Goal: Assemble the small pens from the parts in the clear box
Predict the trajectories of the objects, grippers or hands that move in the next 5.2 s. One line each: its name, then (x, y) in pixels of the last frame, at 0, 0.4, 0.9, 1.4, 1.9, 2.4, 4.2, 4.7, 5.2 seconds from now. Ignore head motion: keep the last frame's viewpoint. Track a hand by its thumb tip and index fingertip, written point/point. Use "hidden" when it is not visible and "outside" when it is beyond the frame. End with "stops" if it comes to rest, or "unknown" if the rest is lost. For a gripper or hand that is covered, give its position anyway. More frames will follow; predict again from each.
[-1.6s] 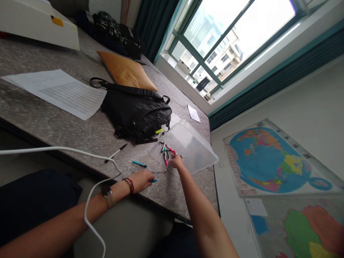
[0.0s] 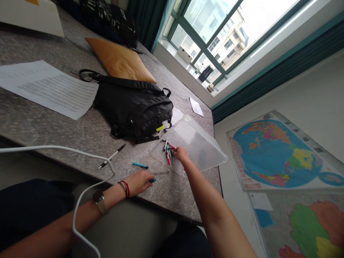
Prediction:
teal pen barrel: (152, 181) (152, 180) (154, 180) (154, 184) (155, 184) (156, 183) (157, 183) (157, 181) (158, 187)
left hand: (152, 184)/(151, 185) (152, 184)/(151, 184) (154, 184)/(153, 184) (155, 188)/(154, 188) (155, 188)/(158, 186) (156, 186)/(156, 187) (158, 187)/(156, 188) (158, 186)/(157, 186) (157, 186)/(163, 187)
right hand: (174, 152)/(175, 153) (175, 153)/(175, 153) (167, 173)/(165, 173) (160, 185)/(157, 184) (158, 186)/(156, 184) (172, 166)/(171, 170) (183, 156)/(184, 159) (175, 173)/(175, 173) (169, 189)/(167, 186)

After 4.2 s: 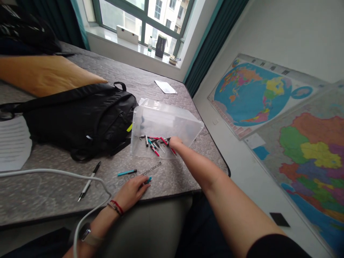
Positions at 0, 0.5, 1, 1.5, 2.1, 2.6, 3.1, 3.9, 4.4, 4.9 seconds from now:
right hand: (169, 141)/(171, 143) (160, 162)/(161, 163) (156, 182)/(155, 179) (153, 185)/(150, 181) (153, 186)/(147, 183) (151, 186)/(149, 181) (152, 185)/(151, 182) (153, 186)/(150, 185) (153, 179)/(150, 182) (166, 152)/(165, 150)

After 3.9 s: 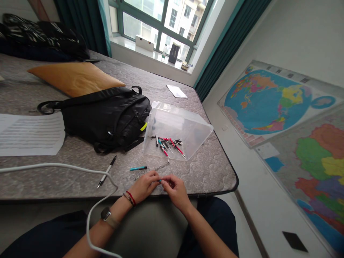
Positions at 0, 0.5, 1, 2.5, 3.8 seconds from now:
teal pen barrel: (159, 181) (159, 181) (159, 179) (157, 175) (156, 176)
thin white pen refill: hidden hidden hidden (175, 172) (164, 174)
left hand: (159, 182)/(164, 182) (159, 183)/(163, 182) (159, 182)/(162, 180) (155, 176)/(161, 175) (157, 177)/(162, 175)
right hand: (162, 181)/(160, 181) (163, 176)/(160, 178) (174, 153)/(173, 151) (173, 180)/(173, 178) (176, 175)/(171, 173)

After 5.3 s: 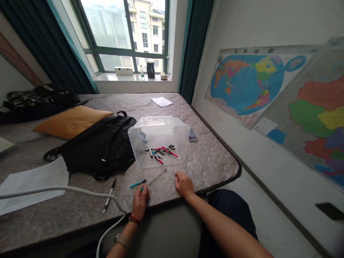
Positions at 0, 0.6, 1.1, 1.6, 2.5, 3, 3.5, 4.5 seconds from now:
teal pen barrel: (141, 189) (144, 192) (142, 188) (145, 186) (145, 188) (146, 188) (147, 188) (149, 188)
left hand: (146, 187)/(147, 192) (151, 186)/(148, 198) (150, 182)/(145, 193) (152, 181)/(148, 193) unknown
right hand: (177, 178)/(176, 177) (179, 179)/(177, 178) (179, 180)/(177, 178) (179, 180)/(177, 178) (175, 157)/(173, 156) (173, 150)/(172, 151) (169, 151)/(169, 151) (152, 174)/(148, 175)

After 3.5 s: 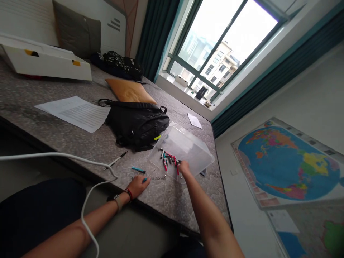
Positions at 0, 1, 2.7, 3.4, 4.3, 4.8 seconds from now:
teal pen barrel: (145, 180) (145, 181) (142, 181) (141, 173) (140, 179) (141, 179)
right hand: (178, 165)/(177, 165) (160, 173)/(156, 171) (188, 238)/(184, 224) (166, 177)/(168, 178) (165, 184)/(164, 184) (173, 164)/(172, 165)

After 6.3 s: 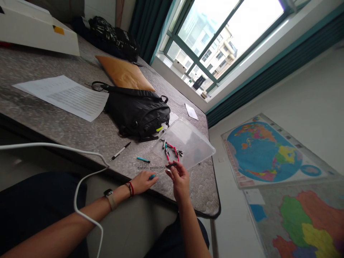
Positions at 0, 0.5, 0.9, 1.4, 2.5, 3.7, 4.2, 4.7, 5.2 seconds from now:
black pen grip with tip: (170, 165) (170, 164) (170, 166) (171, 167) (170, 168) (159, 173) (158, 171) (159, 169) (161, 169)
left hand: (159, 178)/(151, 183) (159, 178)/(151, 183) (158, 178)/(151, 183) (159, 179)/(152, 184) (159, 180)/(152, 185) (156, 178)/(159, 180) (157, 177)/(159, 178) (155, 176)/(155, 178) (157, 174)/(158, 171)
right hand: (173, 167)/(174, 163) (173, 167)/(173, 162) (172, 168)/(173, 163) (173, 169)/(174, 164) (170, 171)/(172, 167) (157, 174)/(159, 173) (155, 172)/(156, 171) (154, 170)/(158, 173) (157, 168)/(158, 170)

